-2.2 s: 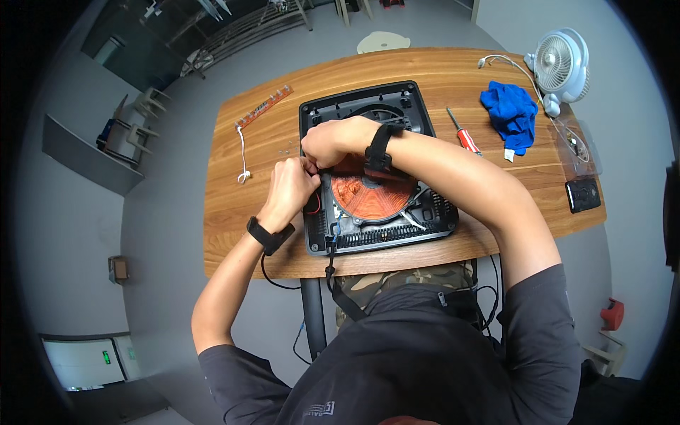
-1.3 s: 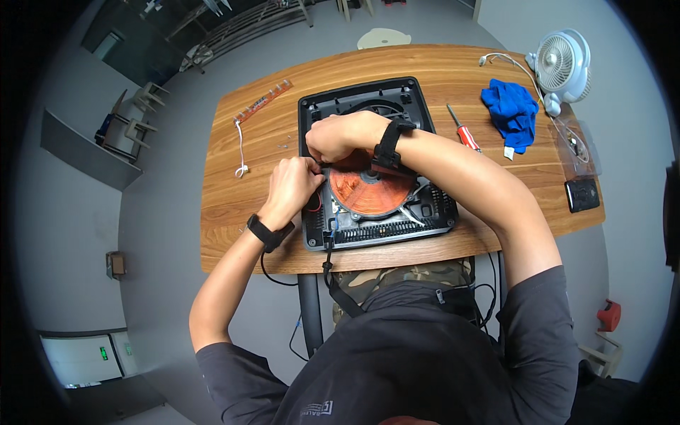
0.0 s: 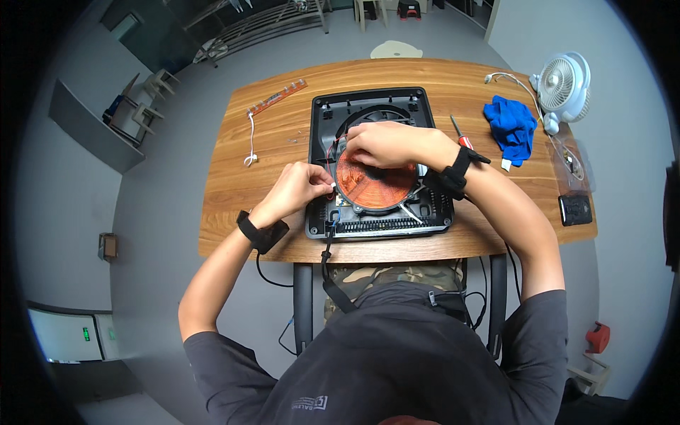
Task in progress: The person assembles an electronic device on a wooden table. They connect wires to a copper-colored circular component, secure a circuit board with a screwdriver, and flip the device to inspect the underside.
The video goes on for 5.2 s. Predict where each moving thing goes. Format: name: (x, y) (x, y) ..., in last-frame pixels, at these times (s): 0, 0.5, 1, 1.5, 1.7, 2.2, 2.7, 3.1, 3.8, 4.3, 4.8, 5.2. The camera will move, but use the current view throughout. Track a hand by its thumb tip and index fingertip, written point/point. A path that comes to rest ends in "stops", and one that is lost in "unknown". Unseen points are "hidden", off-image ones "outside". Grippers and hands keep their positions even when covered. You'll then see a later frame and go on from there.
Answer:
red and black wire with white connector: (330, 157) (331, 150) (331, 149) (330, 148) (331, 146) (335, 142) (336, 141) (336, 139) (340, 137) (339, 140) (330, 156) (330, 156)
left hand: (330, 189)/(329, 185) (327, 187)/(329, 183) (328, 185)/(330, 180) (326, 183)/(327, 179) (327, 182)/(325, 170) (332, 181)/(331, 161) (332, 182)/(334, 158) (331, 179)/(335, 160) (336, 177)/(338, 159) (337, 180)/(338, 160) (288, 139)/(289, 133) (296, 141)/(296, 137)
right hand: (358, 158)/(353, 156) (376, 164)/(370, 160) (378, 167)/(372, 159) (382, 166)/(377, 157) (382, 166)/(376, 157) (382, 168)/(377, 158) (388, 175)/(377, 159) (392, 176)/(377, 159) (394, 177)/(376, 159) (463, 149)/(467, 134) (461, 158)/(472, 148) (459, 158)/(467, 148)

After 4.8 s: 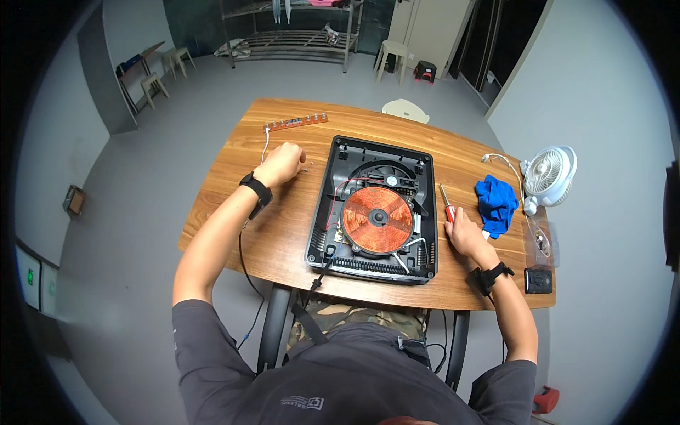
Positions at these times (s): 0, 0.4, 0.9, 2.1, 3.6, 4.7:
red, white and black screwdriver: (449, 211) (449, 212) (448, 213) (440, 210) (464, 176) (461, 175)
small silver screw: hidden hidden hidden (392, 185) (426, 182) (421, 182)
left hand: (298, 165)/(300, 159) (302, 169)/(304, 165) (306, 154)/(306, 152) (386, 184)/(389, 177) (384, 185)/(388, 178) (371, 179)/(385, 170)
right hand: (447, 223)/(457, 216) (445, 223)/(454, 215) (444, 225)/(453, 215) (436, 222)/(436, 202) (468, 184)/(471, 172) (466, 184)/(471, 172)

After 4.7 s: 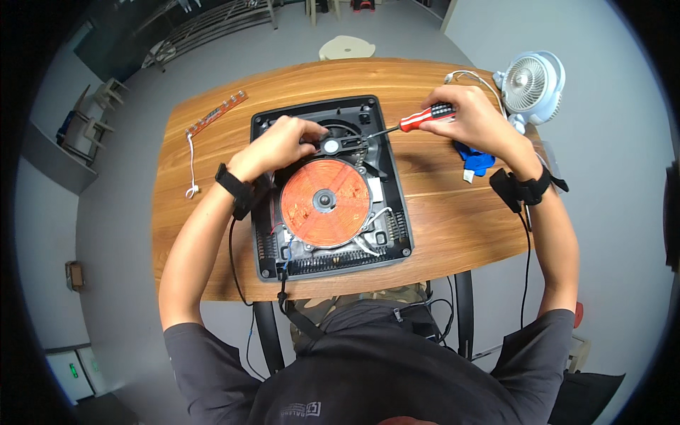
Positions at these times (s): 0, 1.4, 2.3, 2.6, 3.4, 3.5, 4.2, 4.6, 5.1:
red, white and black screwdriver: (411, 122) (412, 120) (406, 117) (407, 117) (410, 119) (410, 119) (407, 120) (402, 118) (390, 117)
left hand: (309, 149)/(322, 132) (328, 153)/(335, 137) stops
right hand: (425, 126)/(428, 108) (426, 123)/(431, 106) (416, 120)/(424, 104) (422, 120)/(422, 102) (420, 124)/(427, 106) (421, 124)/(427, 106) (418, 125)/(424, 108) (412, 121)/(417, 104) (402, 117)/(405, 100)

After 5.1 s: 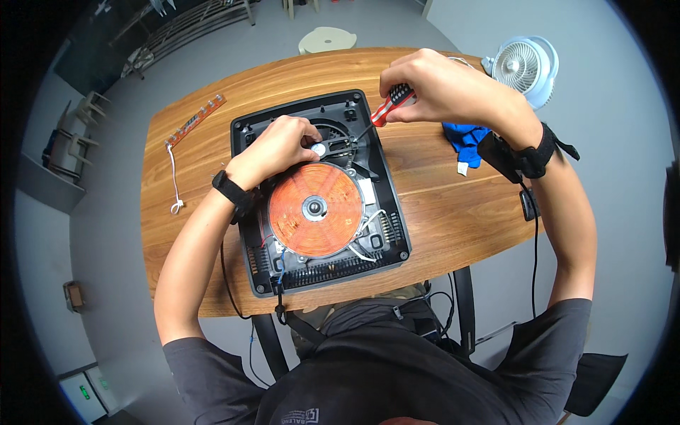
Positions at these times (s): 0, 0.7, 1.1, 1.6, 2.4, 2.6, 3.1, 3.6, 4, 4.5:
red, white and black screwdriver: (380, 115) (357, 118) (355, 110) (367, 108) (364, 108) (367, 109) (365, 111) (362, 107) (362, 110) (363, 113)
right hand: (393, 114)/(395, 95) (354, 108)/(363, 83) (355, 96)/(371, 78) (374, 95)/(368, 70) (364, 87)/(368, 70) (363, 81)/(374, 66) (365, 90)/(369, 77) (363, 89)/(369, 74) (367, 105)/(362, 75) (362, 98)/(365, 74)

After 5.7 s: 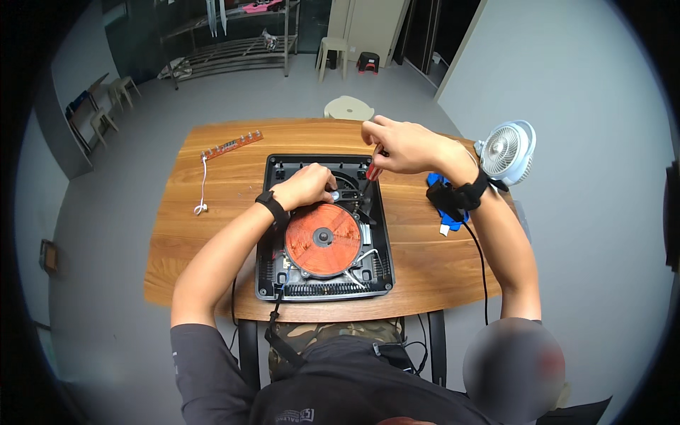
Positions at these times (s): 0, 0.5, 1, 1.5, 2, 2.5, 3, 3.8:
left hand: (330, 199)/(331, 187) (331, 200)/(333, 187) (329, 200)/(331, 188) (330, 200)/(330, 188) (329, 200)/(330, 188) (329, 200)/(330, 187) (311, 190)/(322, 179) (233, 196)/(235, 190)
right hand: (372, 155)/(376, 143) (376, 158)/(383, 144) (370, 158)/(377, 145) (368, 155)/(386, 144) (374, 168)/(385, 156) stops

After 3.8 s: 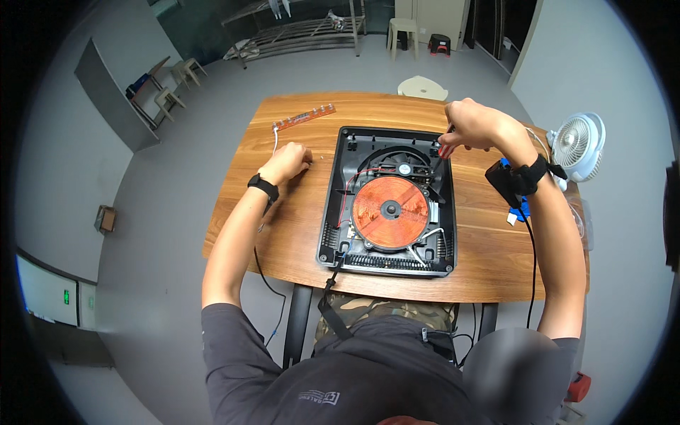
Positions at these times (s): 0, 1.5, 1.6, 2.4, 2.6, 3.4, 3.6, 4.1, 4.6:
red, white and black screwdriver: (444, 150) (387, 138) (387, 139) (390, 145) (392, 143) (394, 145) (394, 145) (397, 148) (394, 139)
left hand: (304, 165)/(307, 159) (353, 162)/(353, 160) (355, 163)/(354, 160) (356, 164)/(357, 160) (355, 163)/(358, 159) (359, 165)/(361, 160) (359, 166)/(359, 161) (357, 165)/(353, 162) (365, 169)/(361, 164)
right hand: (445, 139)/(462, 137) (399, 137)/(406, 126) (398, 138)/(406, 128) (396, 147)/(407, 135) (396, 146)/(409, 134) (396, 147)/(409, 137) (397, 146)/(412, 135) (414, 151)/(427, 132) (397, 123)/(418, 126)

